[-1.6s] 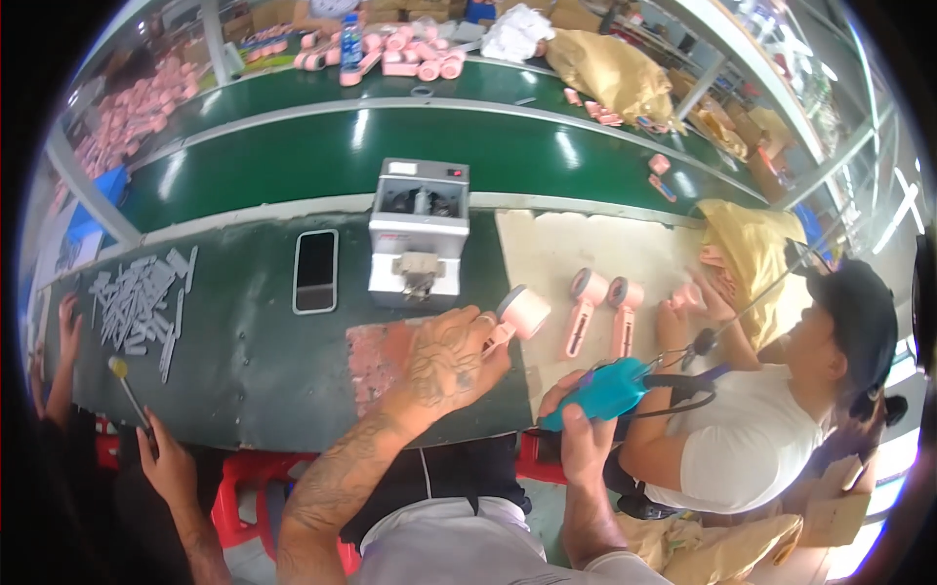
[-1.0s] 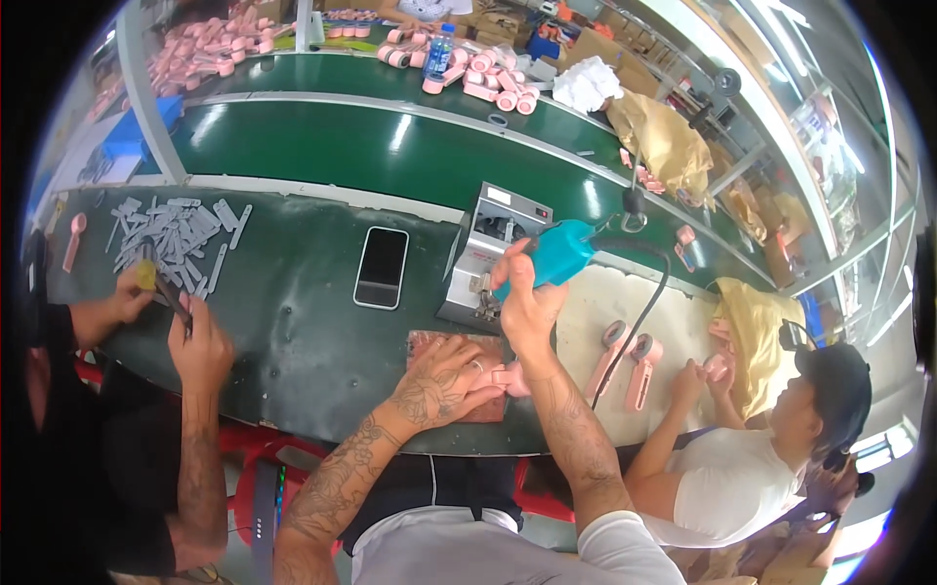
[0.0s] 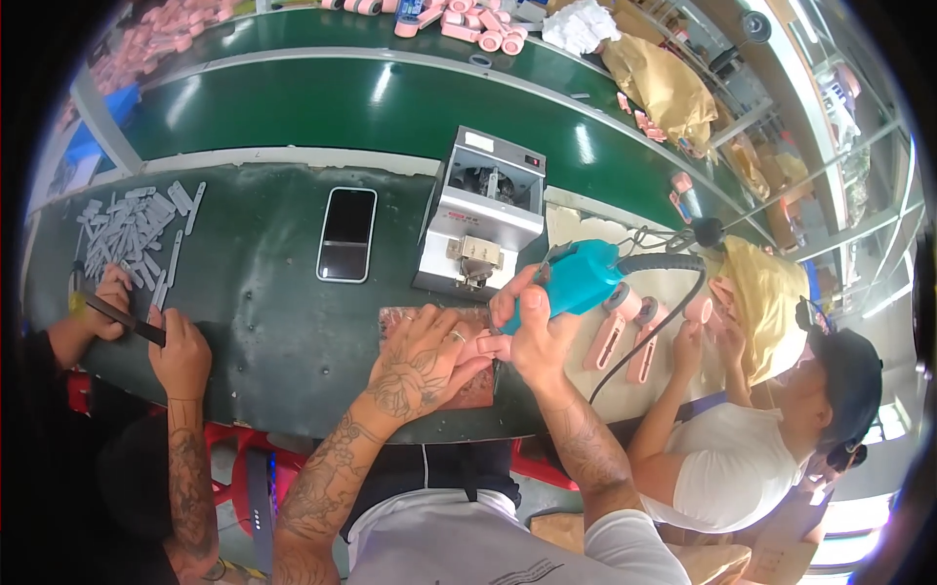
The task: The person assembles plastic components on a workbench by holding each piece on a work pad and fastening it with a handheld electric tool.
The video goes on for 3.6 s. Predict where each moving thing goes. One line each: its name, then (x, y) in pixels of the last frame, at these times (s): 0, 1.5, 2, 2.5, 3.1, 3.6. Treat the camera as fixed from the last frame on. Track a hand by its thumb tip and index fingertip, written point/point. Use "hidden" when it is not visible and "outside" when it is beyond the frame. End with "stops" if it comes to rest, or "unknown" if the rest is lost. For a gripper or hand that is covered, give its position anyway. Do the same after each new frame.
teal electric screwdriver: (574, 281) (598, 314) (587, 318) (663, 430) (640, 452) (657, 397)
pink handheld fan body: (489, 347) (485, 343) (484, 338) (290, 275) (212, 251) (212, 251)
pink handheld fan body: (698, 310) (698, 310) (698, 310) (698, 310) (600, 304) (528, 355)
left hand: (484, 365)/(465, 335) (468, 359)/(473, 330) (470, 357)/(479, 323) (262, 288)/(271, 273) (605, 323)/(578, 304) (490, 357)/(491, 340)
right hand: (526, 282)/(514, 280) (560, 327)/(533, 301) (536, 331)/(523, 318) (649, 453)/(597, 406) (618, 479)/(582, 429) (643, 416)/(590, 362)

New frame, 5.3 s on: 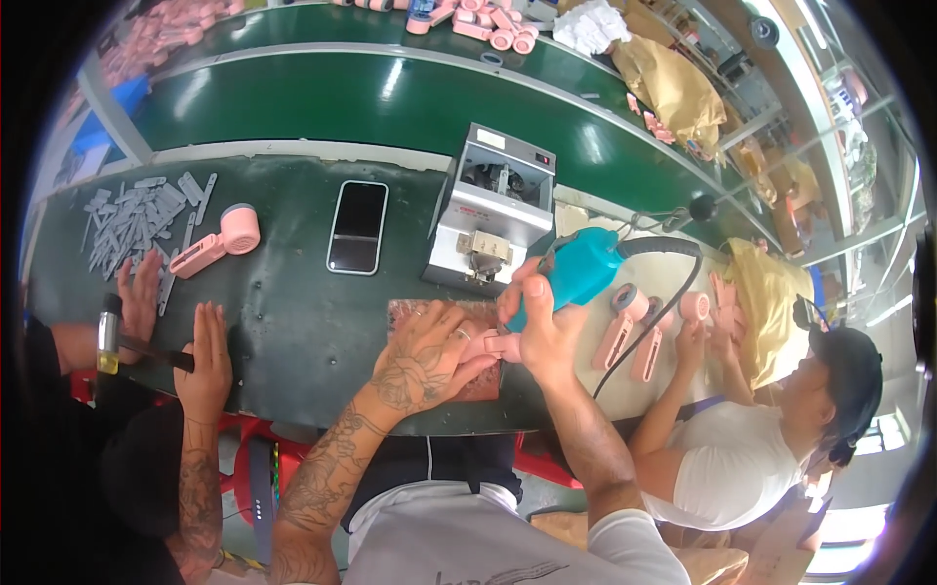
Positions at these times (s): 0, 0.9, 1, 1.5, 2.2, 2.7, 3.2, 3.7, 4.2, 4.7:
teal electric screwdriver: (575, 271) (607, 315) (605, 318) (592, 317) (646, 419) (617, 442) (649, 379) (561, 229) (597, 280) (583, 279)
pink handheld fan body: (495, 345) (492, 340) (493, 341) (490, 339) (243, 248) (210, 264) stops
pink handheld fan body: (619, 323) (619, 323) (619, 323) (619, 323) (619, 323) (629, 322) (532, 349) (490, 350) (499, 343) (494, 342)
left hand: (488, 361)/(473, 331) (477, 353)/(478, 327) (476, 355)/(478, 328) (479, 352)/(484, 323) (246, 274)/(248, 252) (625, 337)/(607, 316) (507, 360)/(504, 346) (492, 361)/(477, 332) (486, 357)/(482, 322) (486, 357)/(471, 330)
right hand: (531, 279)/(521, 275) (565, 319)/(545, 292) (561, 325)/(543, 296) (545, 323)/(531, 316) (621, 443)/(585, 400) (581, 458)/(572, 416) (643, 396)/(604, 353) (521, 230)/(509, 218) (550, 287)/(539, 264) (538, 286)/(523, 284)

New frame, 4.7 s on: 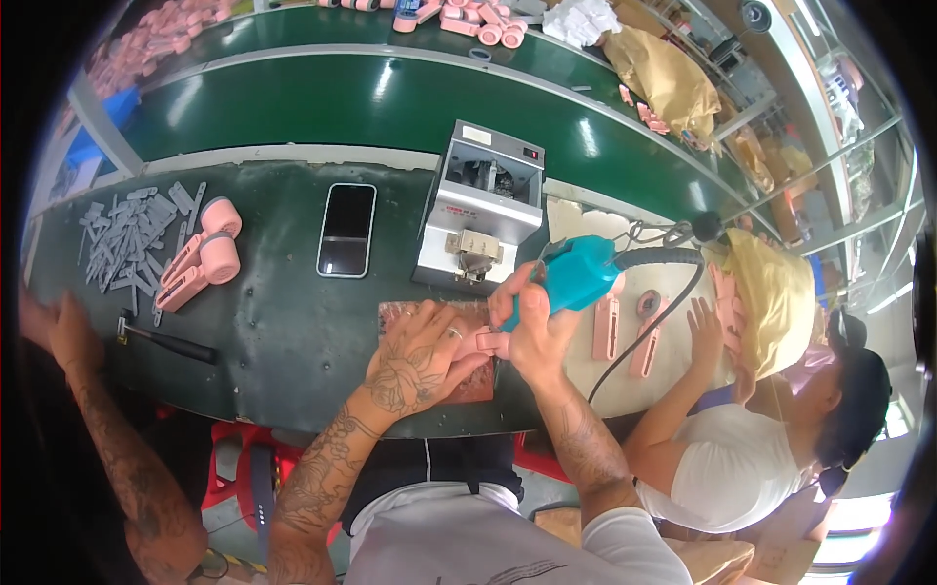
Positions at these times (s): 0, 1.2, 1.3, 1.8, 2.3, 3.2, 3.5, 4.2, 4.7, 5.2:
teal electric screwdriver: (572, 276) (594, 306) (594, 309) (593, 313) (638, 412) (632, 432) (647, 352) (549, 237) (574, 288) (574, 268)
pink handheld fan body: (485, 342) (485, 340) (485, 341) (479, 341) (278, 282) (193, 271) stops
pink handheld fan body: (606, 325) (606, 325) (606, 325) (606, 325) (606, 325) (599, 320) (508, 350) (483, 349) stops
left hand: (478, 357)/(463, 330) (470, 359)/(467, 330) (469, 360)/(468, 331) (476, 355)/(481, 328) (264, 308)/(262, 294) (574, 340)/(561, 327) (469, 357)/(466, 335) (479, 361)/(465, 329) stops
right hand: (526, 285)/(512, 283) (548, 319)/(532, 292) (547, 321)/(530, 297) (545, 321)/(527, 312) (629, 433)/(581, 395) (605, 452)/(583, 410) (631, 367)/(583, 323) (505, 246)/(493, 237) (528, 297)/(516, 284) (534, 275)/(519, 272)

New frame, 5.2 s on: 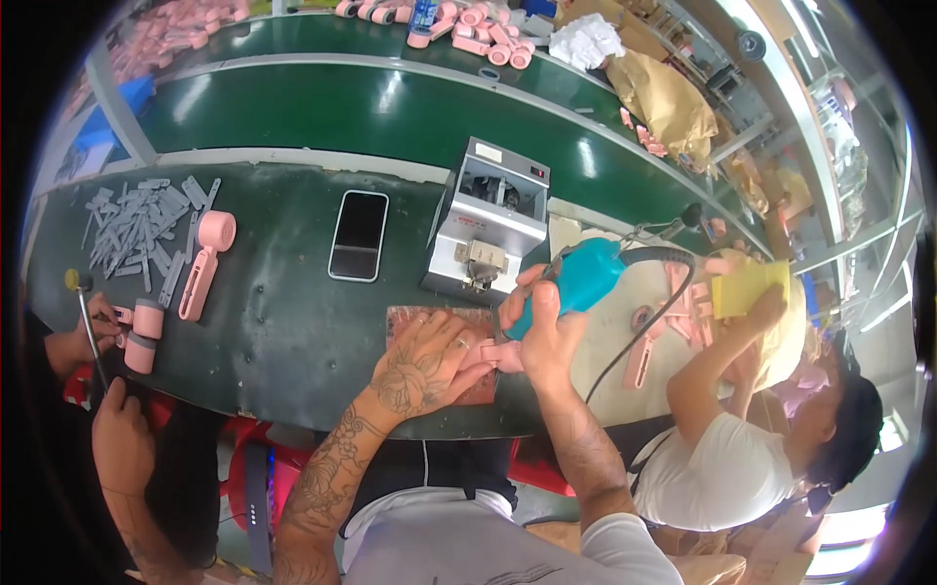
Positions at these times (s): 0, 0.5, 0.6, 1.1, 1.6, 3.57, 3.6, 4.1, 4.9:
teal electric screwdriver: (578, 278) (557, 236) (568, 250) (598, 330) (589, 331) (575, 241) (567, 238) (592, 278) (577, 282)
pink handheld fan body: (641, 345) (641, 345) (641, 345) (641, 345) hidden (493, 364) (490, 357) (495, 344) (488, 346)
pink handheld fan body: (495, 354) (493, 356) (489, 355) (492, 351) (484, 348) (243, 269) stops
right hand: (541, 284)/(526, 281) (518, 239)/(508, 235) (528, 250)/(515, 245) (558, 340)/(534, 313) (544, 349)/(529, 331) (537, 240)/(519, 219) (531, 238)/(515, 220) (541, 280)/(524, 266) (538, 286)/(518, 288)

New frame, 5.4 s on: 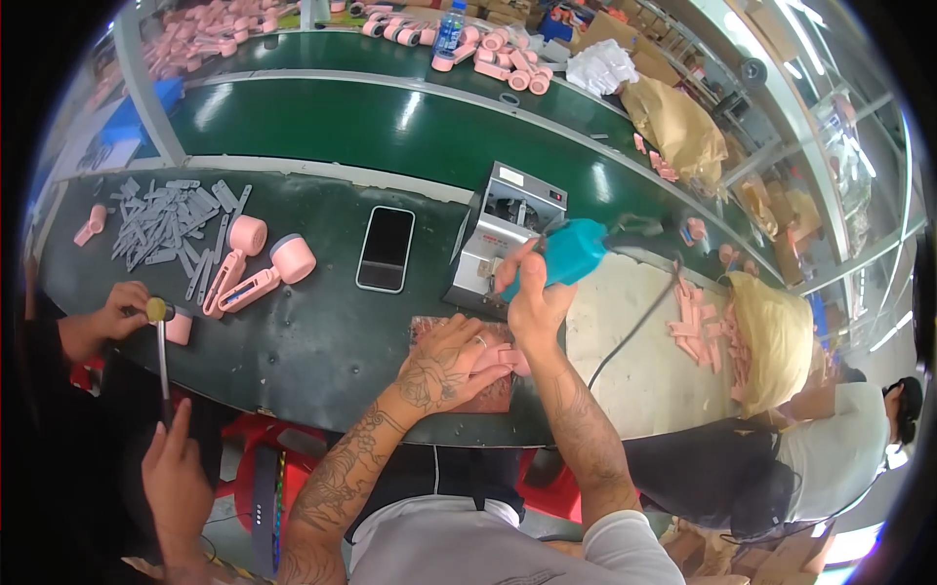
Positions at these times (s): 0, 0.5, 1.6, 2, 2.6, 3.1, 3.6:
teal electric screwdriver: (565, 254) (569, 250) (607, 326) (656, 323) (625, 297) (611, 288) (616, 303)
pink handheld fan body: (501, 358) (502, 353) (502, 352) (515, 387) (265, 304) (245, 264) (245, 264)
left hand: (504, 370)/(488, 339) (504, 369)/(491, 338) (497, 364)/(496, 344) (491, 394)/(502, 376) (258, 315)/(245, 283) (352, 240)/(351, 212) (377, 206)/(368, 200)
right hand: (528, 255)/(518, 253) (527, 258)/(520, 252) (572, 339)/(548, 330) (662, 324)/(614, 310) (610, 286)/(595, 276) (604, 293)/(595, 263) (613, 316)/(593, 279)

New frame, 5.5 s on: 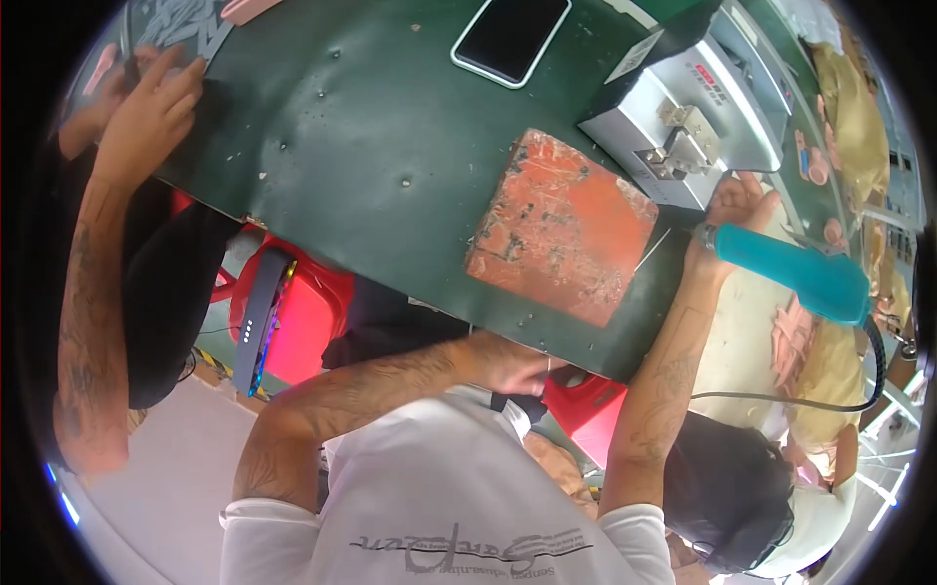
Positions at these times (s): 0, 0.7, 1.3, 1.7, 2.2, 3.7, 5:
teal electric screwdriver: (794, 272) (763, 289) (758, 245) (748, 242) (726, 271) (731, 257) (737, 255)
left hand: (545, 387)/(562, 358) (478, 306)/(478, 293) (445, 318)/(443, 295) (463, 52)/(439, 66) outside outside outside
right hand: (775, 201)/(735, 168) (757, 175)/(726, 174) (742, 170)/(709, 172) (731, 161)/(702, 167) (721, 165)/(697, 169) (706, 167)/(702, 149) (702, 168)/(699, 147)

